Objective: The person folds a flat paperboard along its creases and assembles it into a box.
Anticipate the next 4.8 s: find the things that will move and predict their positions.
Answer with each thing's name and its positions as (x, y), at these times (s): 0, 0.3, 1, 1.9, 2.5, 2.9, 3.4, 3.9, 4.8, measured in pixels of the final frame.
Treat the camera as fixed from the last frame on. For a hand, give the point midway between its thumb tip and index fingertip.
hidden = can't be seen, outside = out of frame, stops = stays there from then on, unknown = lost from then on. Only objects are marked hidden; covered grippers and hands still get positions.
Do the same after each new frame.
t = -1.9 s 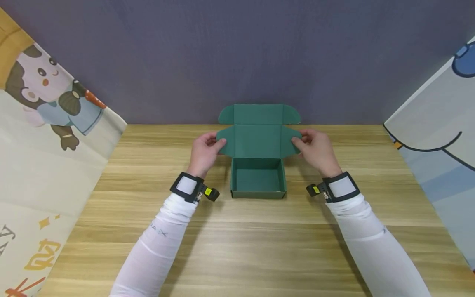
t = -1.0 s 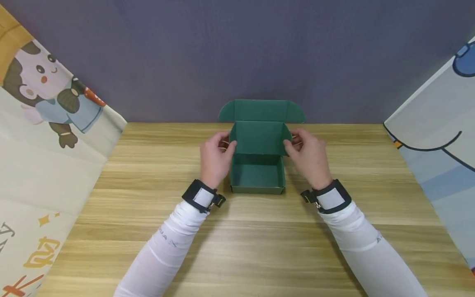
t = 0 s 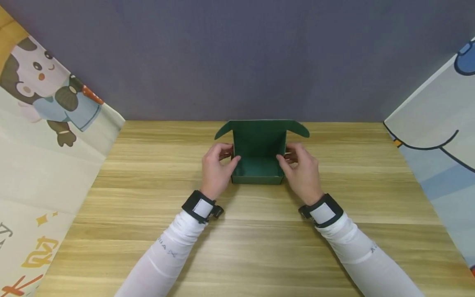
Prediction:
green paperboard box: (259, 153) (259, 155) (256, 162) (255, 161) (256, 165) (256, 168) (256, 169) (256, 169) (257, 154)
left hand: (239, 152) (237, 155) (220, 145) (232, 149) (234, 157) (234, 161) (235, 162) (234, 162) (232, 145)
right hand: (284, 152) (285, 156) (298, 155) (287, 152) (283, 159) (282, 162) (281, 162) (282, 164) (287, 147)

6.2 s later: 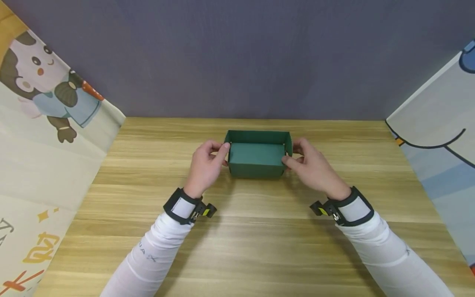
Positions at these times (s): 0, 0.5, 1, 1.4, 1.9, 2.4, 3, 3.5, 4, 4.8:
left hand: (229, 147) (231, 150) (231, 146) (231, 146) (233, 147) (232, 146) (234, 143) (232, 150) (232, 157) (232, 159)
right hand: (288, 152) (291, 149) (292, 142) (291, 143) (287, 147) (286, 148) (288, 145) (289, 151) (288, 156) (287, 159)

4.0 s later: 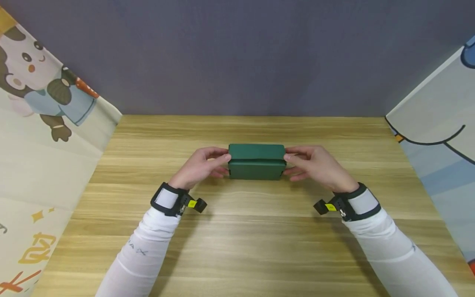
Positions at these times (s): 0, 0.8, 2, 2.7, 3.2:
green paperboard box: (256, 162) (256, 161) (259, 158) (258, 147) (258, 153)
left hand: (231, 155) (231, 158) (234, 154) (233, 143) (235, 146)

